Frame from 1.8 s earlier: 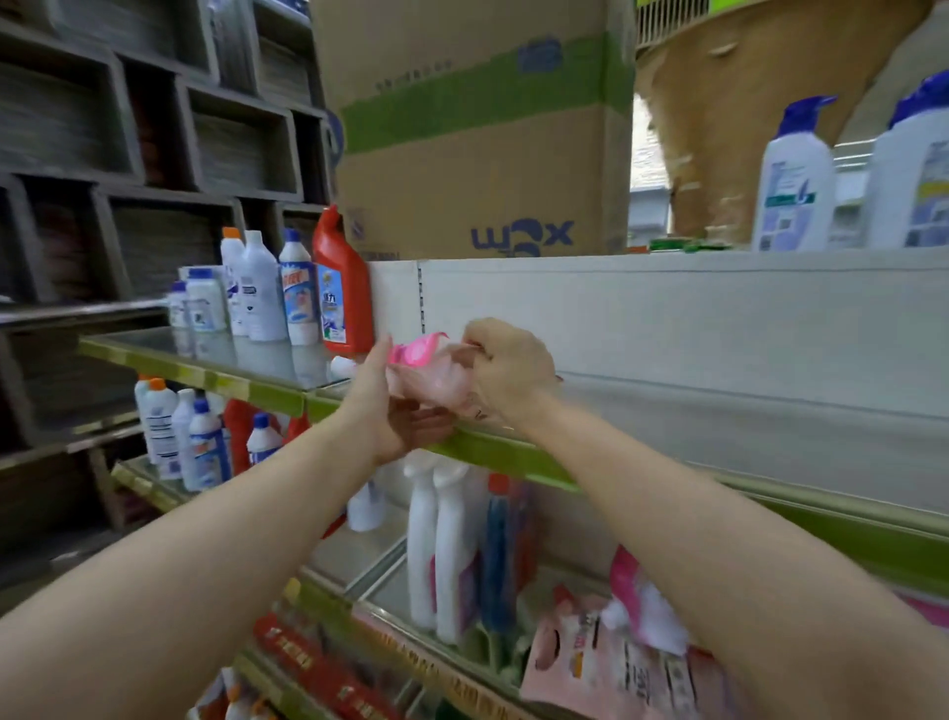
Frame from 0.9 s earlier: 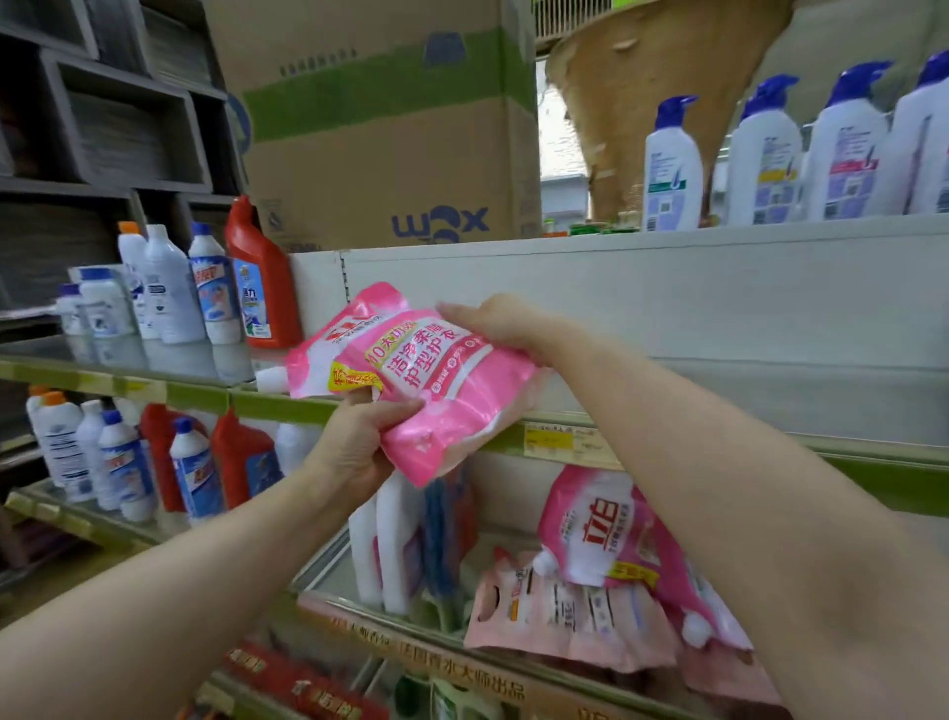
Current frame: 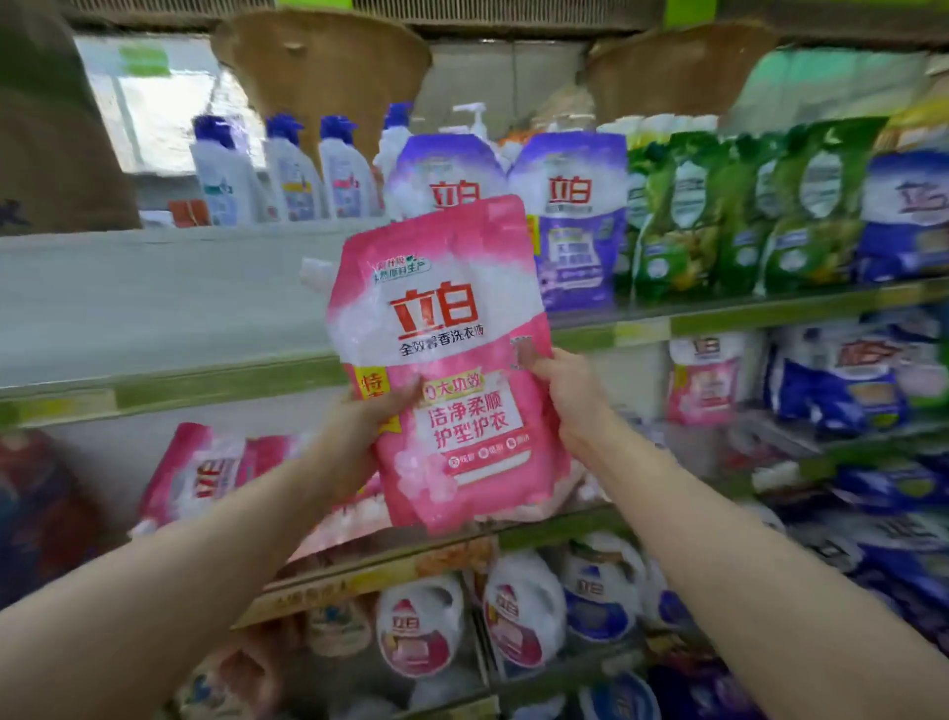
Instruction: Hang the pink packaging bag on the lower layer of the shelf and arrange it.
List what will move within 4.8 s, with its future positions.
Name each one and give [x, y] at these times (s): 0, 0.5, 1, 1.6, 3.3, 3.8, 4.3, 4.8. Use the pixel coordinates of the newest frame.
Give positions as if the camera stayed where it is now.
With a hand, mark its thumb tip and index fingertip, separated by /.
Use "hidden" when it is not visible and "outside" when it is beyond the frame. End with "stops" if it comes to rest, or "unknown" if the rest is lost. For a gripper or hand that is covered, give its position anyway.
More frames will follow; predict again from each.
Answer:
pink spouted detergent pouch: [448, 361] [707, 458] [763, 450] [735, 400] [728, 376] stops
pink spouted detergent pouch: hidden hidden [628, 449] [628, 449] [648, 469] [664, 455] [654, 398] [638, 375]
left hand: [425, 390]/[430, 373] [705, 456]/[702, 444] [756, 429]/[748, 427] [725, 388]/[716, 376] [624, 444]/[598, 442] [635, 439]/[640, 449] [632, 393]/[624, 390] [634, 433]/[600, 409]
right hand: [510, 347]/[503, 360] [766, 428]/[762, 449] [799, 429]/[801, 430] [766, 369]/[755, 378] [673, 455]/[649, 432] [680, 440]/[673, 441] [678, 389]/[670, 395] [665, 433]/[676, 402]

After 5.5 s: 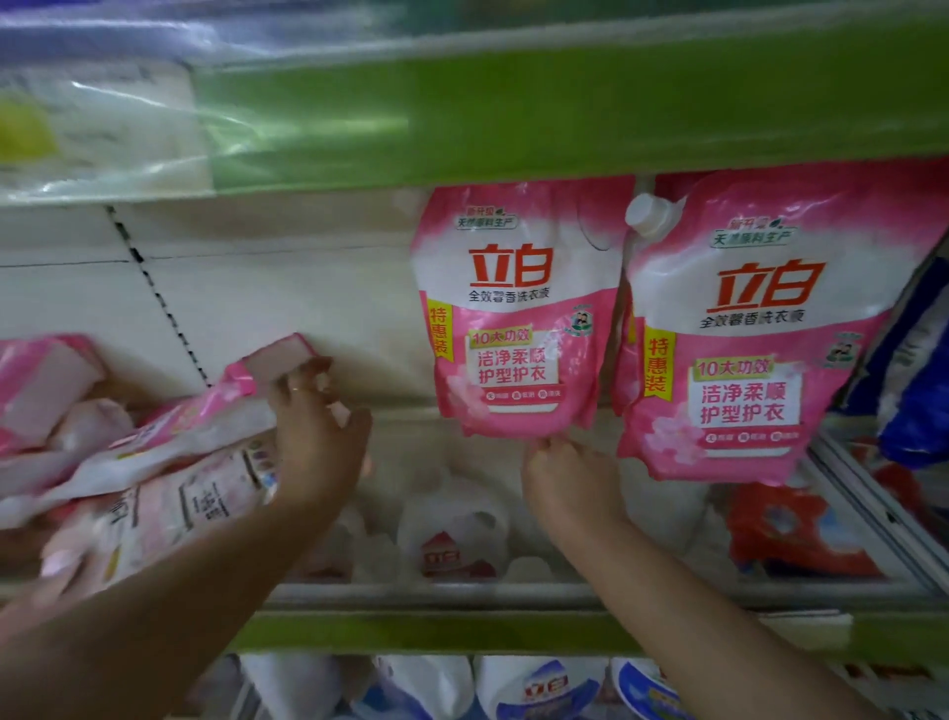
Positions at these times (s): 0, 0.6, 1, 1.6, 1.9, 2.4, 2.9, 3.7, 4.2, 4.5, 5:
pink spouted detergent pouch: [178, 428] [169, 428] [218, 425] [281, 480] [287, 485] [307, 461] [521, 352] [521, 334] [524, 342] stops
peach floral detergent pouch: [171, 512] [171, 512] [171, 512] [171, 512] [171, 512] [171, 512] [171, 512] [171, 512] [184, 516] [194, 506] [198, 481]
left hand: [355, 408]/[319, 360] [293, 384]/[261, 395] [281, 415]/[282, 420] [398, 573]/[402, 488] [275, 504]/[294, 518] [336, 487]/[331, 455] [451, 361]/[460, 351] [514, 424]/[490, 397] [345, 501]/[326, 459] [181, 527]/[156, 485] [140, 529]/[142, 501]
right hand: [552, 462]/[540, 450] [502, 444]/[499, 396] [513, 446]/[500, 399] [380, 368]/[391, 412] [302, 398]/[307, 366] [348, 398]/[365, 401] [587, 364]/[600, 355] [535, 432]/[601, 338] [389, 450]/[397, 376] [223, 547]/[184, 467] [160, 536]/[177, 478]

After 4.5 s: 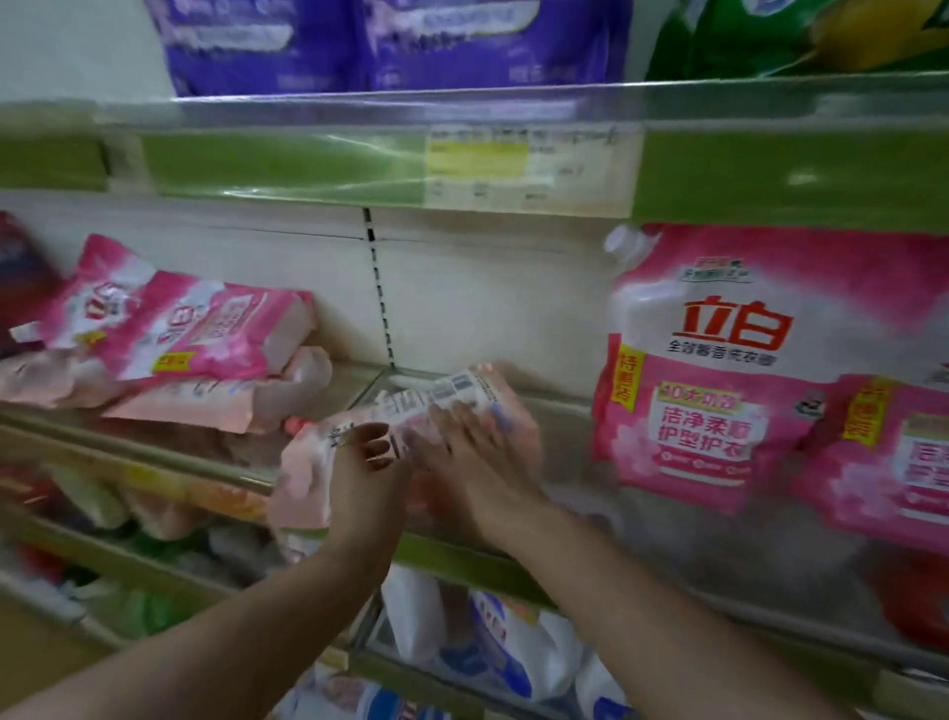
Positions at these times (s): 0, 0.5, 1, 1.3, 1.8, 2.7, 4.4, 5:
peach floral detergent pouch: [408, 445] [408, 426] [437, 373] [467, 347] [498, 327] [500, 321] [519, 333] [519, 333]
left hand: [402, 459]/[390, 422] [376, 453]/[383, 432] [426, 430]/[414, 401] [457, 396]/[442, 377] [480, 423]/[455, 375] [502, 398]/[459, 364] [307, 386]/[320, 356] unknown
right hand: [421, 484]/[401, 413] [373, 463]/[379, 421] [510, 356]/[505, 390] [539, 328]/[527, 344] [483, 428]/[539, 387] [504, 414]/[553, 362] [282, 337]/[302, 310] [231, 360]/[246, 354]

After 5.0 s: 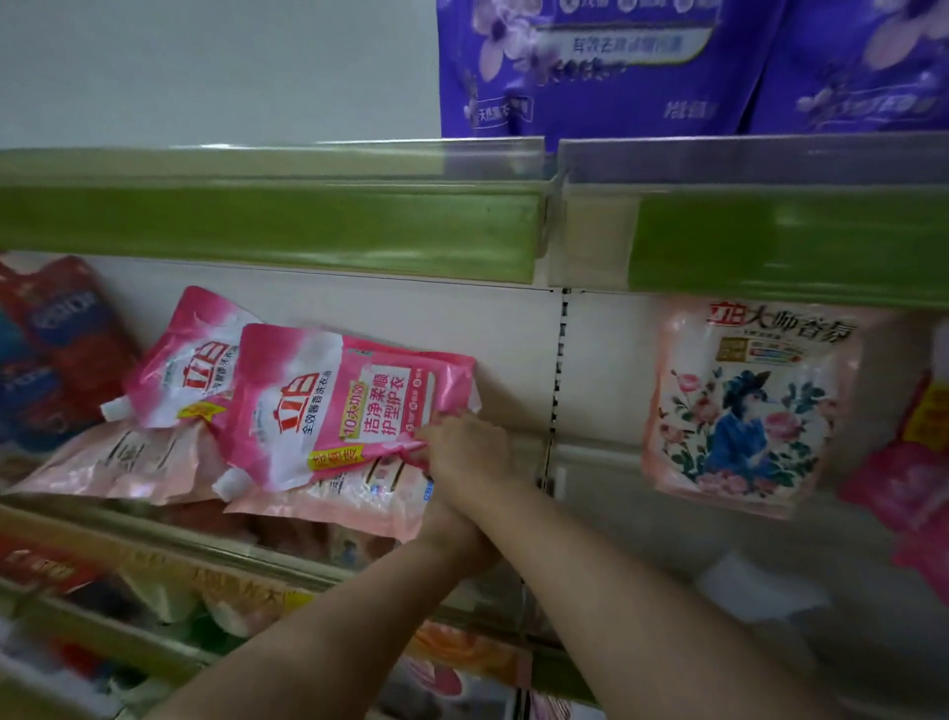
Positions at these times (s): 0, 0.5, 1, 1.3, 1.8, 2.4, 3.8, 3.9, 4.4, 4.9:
pink spouted detergent pouch: [348, 408] [409, 416] [544, 486] [553, 485] [658, 468] [814, 510] outside outside outside outside
right hand: [408, 443]/[412, 430] [455, 481]/[494, 465] [627, 515]/[663, 574] [621, 438]/[623, 439] [766, 437]/[758, 436] outside outside outside outside [432, 497]/[426, 462]

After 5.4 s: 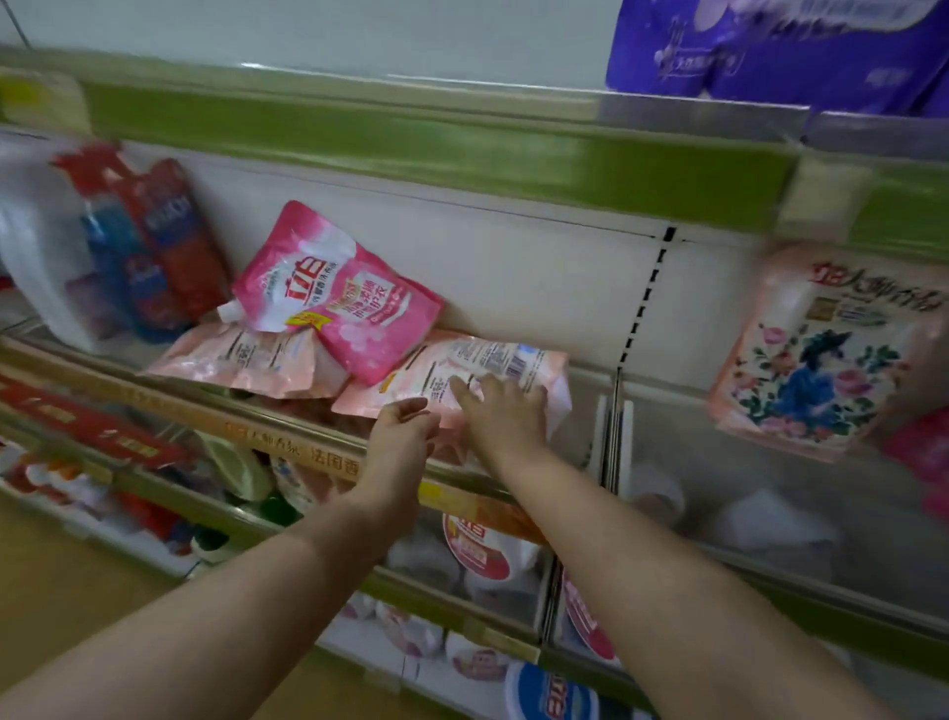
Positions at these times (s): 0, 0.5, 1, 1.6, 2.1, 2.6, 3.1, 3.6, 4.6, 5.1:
peach floral detergent pouch: [460, 383] [510, 404] [694, 382] [841, 396] [838, 390] [886, 379] [870, 397] stops
pink spouted detergent pouch: [338, 294] [338, 294] [338, 294] [338, 294] [338, 294] [338, 294] [338, 294] [338, 294] [398, 368] [483, 348]
left hand: [435, 415]/[432, 397] [487, 448]/[489, 434] [704, 420]/[657, 380] [838, 385]/[802, 383] [821, 339]/[768, 376] [772, 416]/[753, 423] [566, 413]/[562, 398] [423, 380]/[429, 367] [420, 353]/[416, 360] [479, 352]/[486, 353]
right hand: [467, 413]/[458, 373] [575, 345]/[567, 346] [793, 390]/[789, 373] [941, 394]/[887, 399] outside/[922, 376] [872, 437]/[946, 409] [705, 426]/[703, 391] [482, 337]/[473, 333] [475, 378]/[473, 383] [539, 349]/[541, 346]

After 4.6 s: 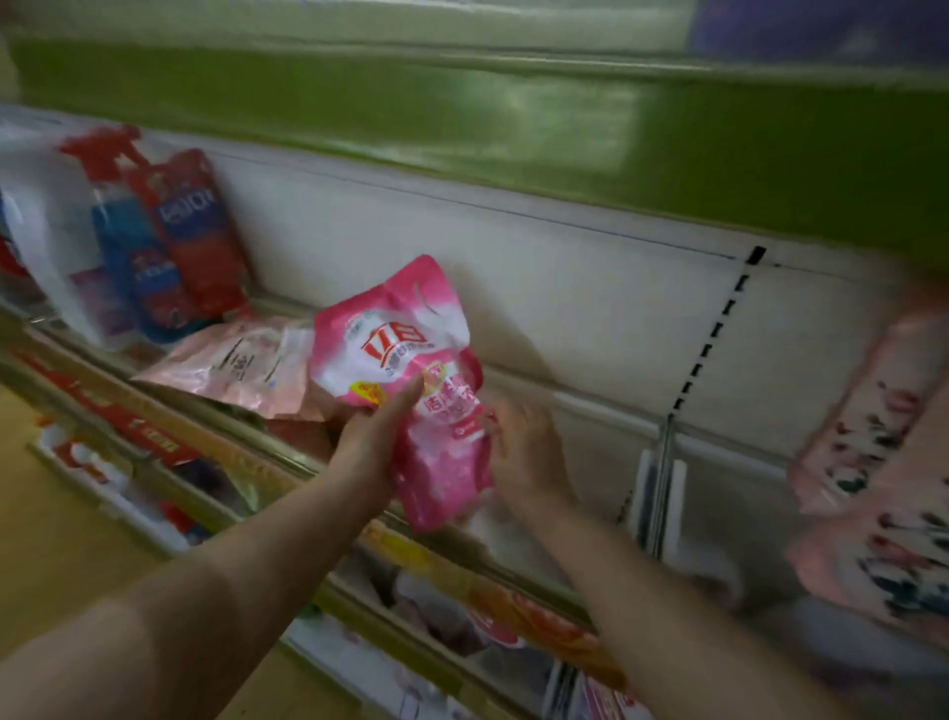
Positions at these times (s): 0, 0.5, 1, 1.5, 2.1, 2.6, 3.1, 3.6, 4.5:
pink spouted detergent pouch: [415, 386] [529, 387] [739, 502] outside outside hidden hidden hidden hidden
peach floral detergent pouch: [240, 367] [240, 367] [240, 367] [240, 367] [240, 367] [240, 367] [240, 367] [240, 367] [241, 340]
left hand: [423, 383]/[423, 387] [489, 392]/[498, 394] [631, 471]/[650, 490] outside outside outside outside [276, 418]/[282, 401] [191, 393]/[200, 384]
right hand: [487, 418]/[486, 423] [569, 394]/[574, 387] [760, 488]/[761, 462] outside outside outside outside [391, 364]/[426, 433] [261, 359]/[270, 350]

